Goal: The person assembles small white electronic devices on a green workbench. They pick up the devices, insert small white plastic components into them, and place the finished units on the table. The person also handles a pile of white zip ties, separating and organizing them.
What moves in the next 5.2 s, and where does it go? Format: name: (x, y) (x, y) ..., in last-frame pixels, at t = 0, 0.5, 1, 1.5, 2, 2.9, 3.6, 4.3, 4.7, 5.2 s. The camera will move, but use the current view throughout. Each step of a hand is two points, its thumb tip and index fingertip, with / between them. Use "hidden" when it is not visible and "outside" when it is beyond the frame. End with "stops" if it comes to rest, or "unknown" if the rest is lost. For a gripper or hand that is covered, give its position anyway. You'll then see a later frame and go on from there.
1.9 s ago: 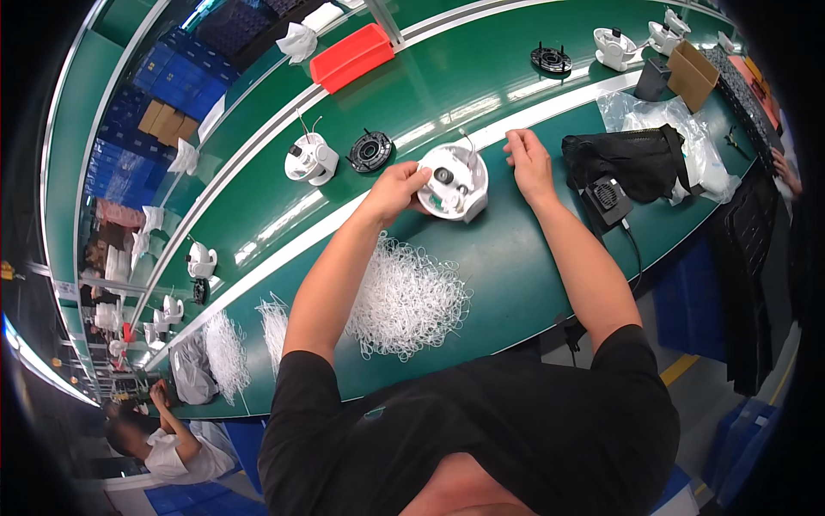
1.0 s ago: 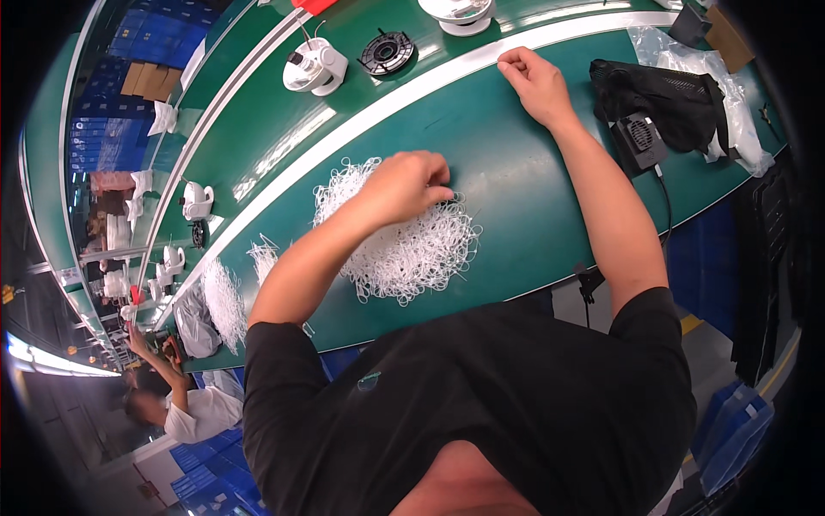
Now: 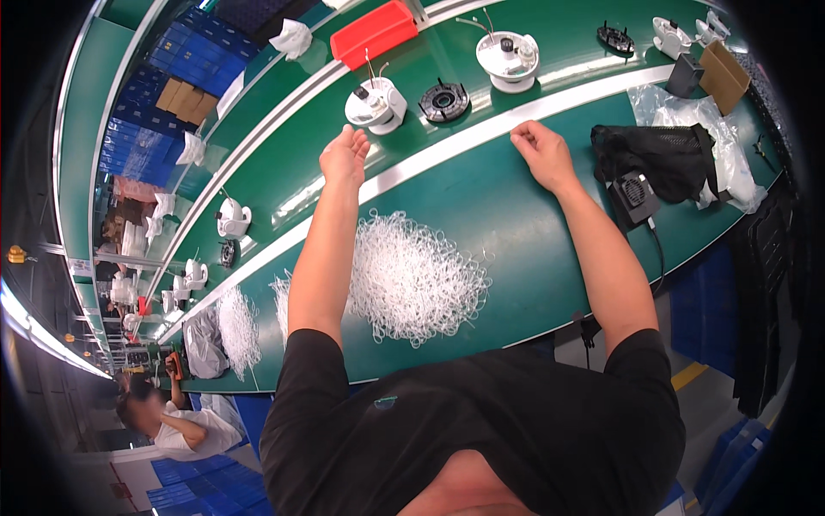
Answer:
white dome camera housing: (375, 104) (394, 101) (460, 218) (466, 213) (484, 212) (474, 204) (467, 200) (388, 90) (399, 82) (399, 82)
small white loop tie: hidden hidden hidden (442, 141) (468, 144) (465, 157) hidden hidden hidden hidden
small white loop tie: hidden hidden hidden hidden hidden hidden hidden hidden (486, 259) (480, 235)
left hand: (347, 125)/(354, 132) (383, 122)/(390, 123) (462, 194)/(463, 200) (439, 149)/(437, 141) (469, 154)/(466, 145) (456, 167)/(457, 161) (451, 182)/(450, 180) (378, 96)/(391, 100) (482, 261)/(482, 250) (473, 239)/(471, 230)
right hand: (515, 137)/(517, 136) (510, 130)/(508, 127) (479, 137)/(477, 134) (478, 146)/(472, 138) (480, 151)/(473, 145) (478, 168)/(478, 158) (512, 114)/(507, 114) (500, 130)/(503, 130) stops

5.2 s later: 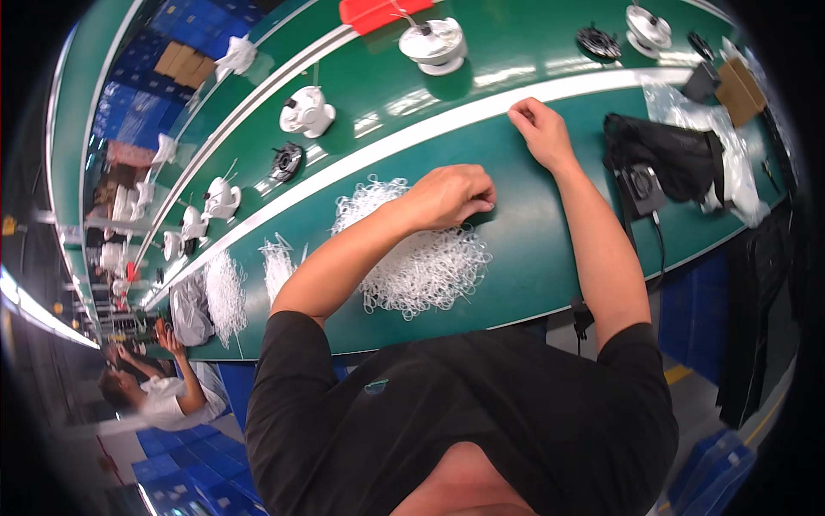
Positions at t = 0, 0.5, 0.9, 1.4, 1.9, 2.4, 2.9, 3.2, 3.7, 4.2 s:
white dome camera housing: (307, 112) (307, 112) (320, 102) (434, 122) (476, 153) (474, 157) (478, 163) (479, 163) (477, 166) (468, 166)
small white loop tie: (491, 206) hidden hidden hidden hidden hidden hidden (437, 110) (474, 107) (472, 107)
left hand: (485, 210)/(483, 200) (304, 110)/(308, 112) (306, 107)/(307, 113) (404, 128)/(409, 124) (441, 157)/(442, 148) (441, 162)/(443, 154) (445, 163)/(444, 155) (431, 110)/(431, 105) (469, 112)/(469, 107) (471, 120)/(466, 121)
right hand: (512, 113)/(514, 113) (511, 114)/(513, 115) (506, 113)/(507, 113) (477, 121)/(481, 106) (494, 118)/(493, 115) (494, 127)/(494, 120) (497, 105)/(485, 102) (493, 111)/(480, 96) (486, 121)/(482, 116) (484, 114)/(481, 107)

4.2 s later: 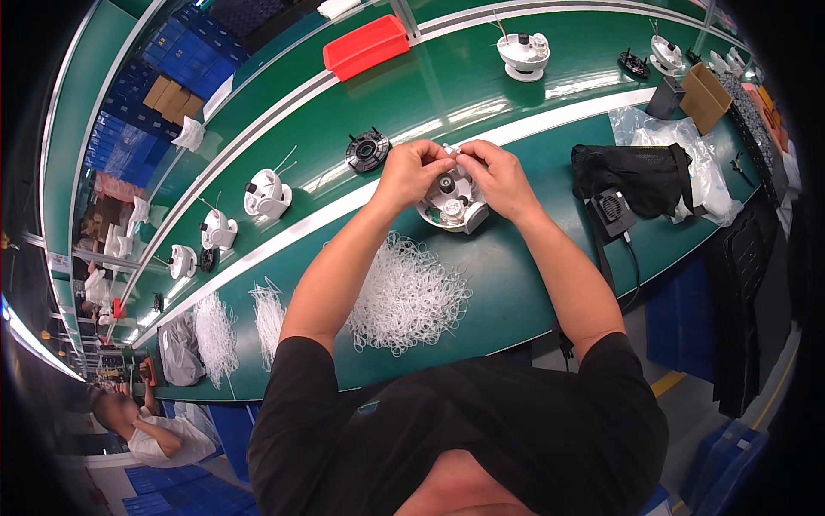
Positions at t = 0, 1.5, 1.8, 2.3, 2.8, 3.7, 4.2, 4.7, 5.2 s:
white dome camera housing: (452, 200) (492, 78) (554, 66) stops
white dome camera housing: (267, 193) (267, 193) (267, 193) (267, 193) (267, 193) (368, 152) (410, 198) (435, 213) (430, 216)
small white loop tie: hidden hidden hidden (457, 271) (431, 228) hidden hidden (404, 167) (425, 144)
left hand: (451, 164)/(447, 165) (435, 94)/(438, 102) (454, 90)/(454, 103) (452, 276)/(449, 263) (428, 231)/(422, 229) (357, 159)/(363, 157) (402, 188)/(405, 189) (398, 170)/(402, 166) (419, 152)/(418, 140)
right hand: (463, 157)/(460, 152) (497, 131)/(497, 133) (493, 137)/(494, 136) (481, 139)/(483, 139) (479, 143)/(480, 142) (419, 173)/(428, 149) (443, 148)/(438, 148) (449, 148)/(438, 137) (443, 157)/(441, 156)

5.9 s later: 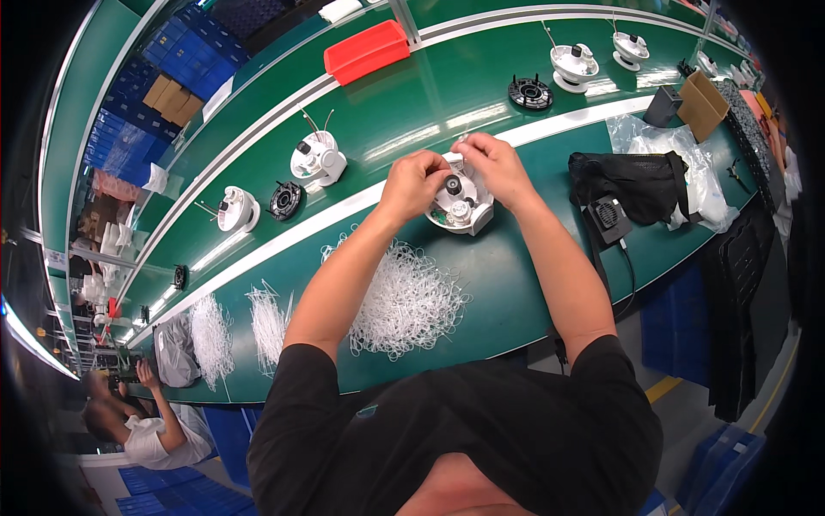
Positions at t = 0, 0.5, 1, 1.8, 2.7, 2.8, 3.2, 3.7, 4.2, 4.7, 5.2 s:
white dome camera housing: (460, 200) (454, 205) (447, 209) (446, 120) stops
white dome camera housing: (317, 159) (317, 159) (317, 159) (317, 159) (415, 212) (420, 222) (428, 216) (417, 231) stops
small white loop tie: hidden hidden hidden hidden hidden hidden hidden (426, 277) (408, 143) (422, 142) (429, 156)
left hand: (447, 174)/(444, 172) (441, 176)/(439, 174) (427, 184)/(420, 186) (391, 130)/(398, 151) (406, 197)/(416, 185) (416, 203)/(425, 193) (424, 263)/(418, 255) (423, 274)/(419, 266) (404, 150)/(406, 142) (419, 152)/(423, 143) (425, 166)/(431, 156)
right hand: (461, 148)/(457, 151) (456, 179)/(459, 170) (481, 141)/(476, 142) (487, 143)/(489, 147) (458, 149)/(455, 142) (460, 153)/(458, 149) (464, 144)/(456, 144) (450, 160)/(444, 152) (446, 162)/(437, 157) (443, 164)/(438, 166) (438, 166)/(435, 167)

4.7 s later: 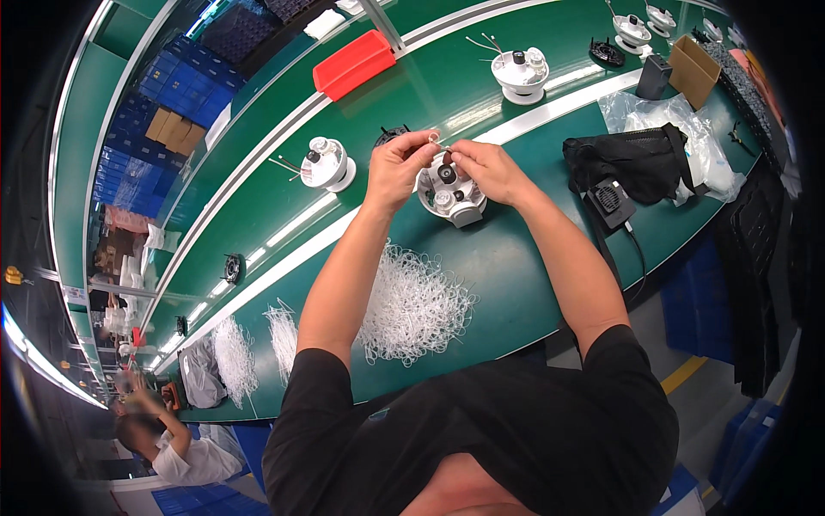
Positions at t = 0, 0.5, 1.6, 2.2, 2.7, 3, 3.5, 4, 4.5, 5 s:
white dome camera housing: (451, 190) (448, 197) (438, 203) (426, 215) (419, 225) (339, 186) (324, 165) stops
white dome camera housing: (326, 165) (326, 165) (326, 165) (326, 165) (326, 165) (326, 165) (326, 165) (436, 156) (441, 250) (426, 256)
small white loop tie: (434, 138) (442, 151) hidden (433, 170) hidden hidden hidden hidden hidden hidden
left hand: (434, 147)/(436, 139) (439, 161)/(444, 151) (428, 180)/(435, 174) (423, 181)/(419, 178) (406, 200)/(411, 200) (325, 188)/(335, 187) (377, 123)/(390, 141) (413, 149)/(426, 148) (450, 190)/(458, 200) (422, 242)/(408, 245)
right hand: (456, 157)/(451, 160) (452, 159)/(449, 161) (454, 154)/(453, 157) (453, 182)/(448, 174) (475, 134)/(467, 135) (468, 146)/(469, 148) (466, 153)/(468, 153) (484, 123)/(485, 109) (464, 174)/(459, 178) (463, 157)/(450, 152)

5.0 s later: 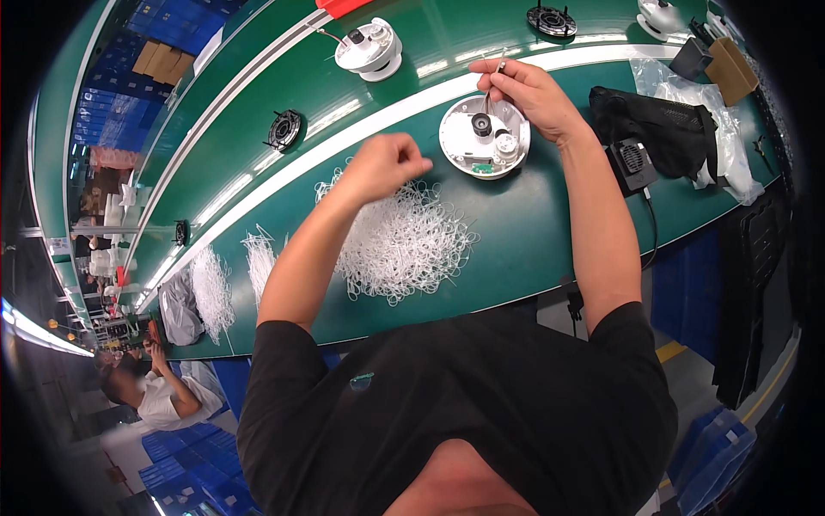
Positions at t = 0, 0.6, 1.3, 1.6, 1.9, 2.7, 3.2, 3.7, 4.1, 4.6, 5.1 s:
white dome camera housing: (485, 137) (488, 132) (499, 129) (498, 130) (494, 132) (496, 132) (496, 136) (492, 137) (485, 137) (326, 73) (313, 93)
small white loop tie: hidden (443, 203) (447, 73) (461, 85) (466, 85) (472, 92) (475, 96) (469, 94) hidden hidden hidden
left hand: (431, 162)/(414, 165) (434, 190)/(431, 188) (443, 77)/(442, 67) (456, 86)/(463, 78) (459, 85)/(460, 83) (471, 115)/(465, 111) (471, 113)/(462, 110) (458, 105)/(451, 103) (466, 128)/(462, 123) (325, 79)/(324, 82) (276, 149)/(278, 156)
right hand: (490, 76)/(475, 70) (487, 84)/(471, 82) (476, 94)/(469, 93) (476, 95)/(467, 93) (477, 92)/(469, 91) (490, 76)/(485, 80) (485, 115)/(484, 104) (491, 115)/(491, 107) (521, 53)/(511, 59) (520, 65)/(521, 78) (529, 65)/(531, 78)

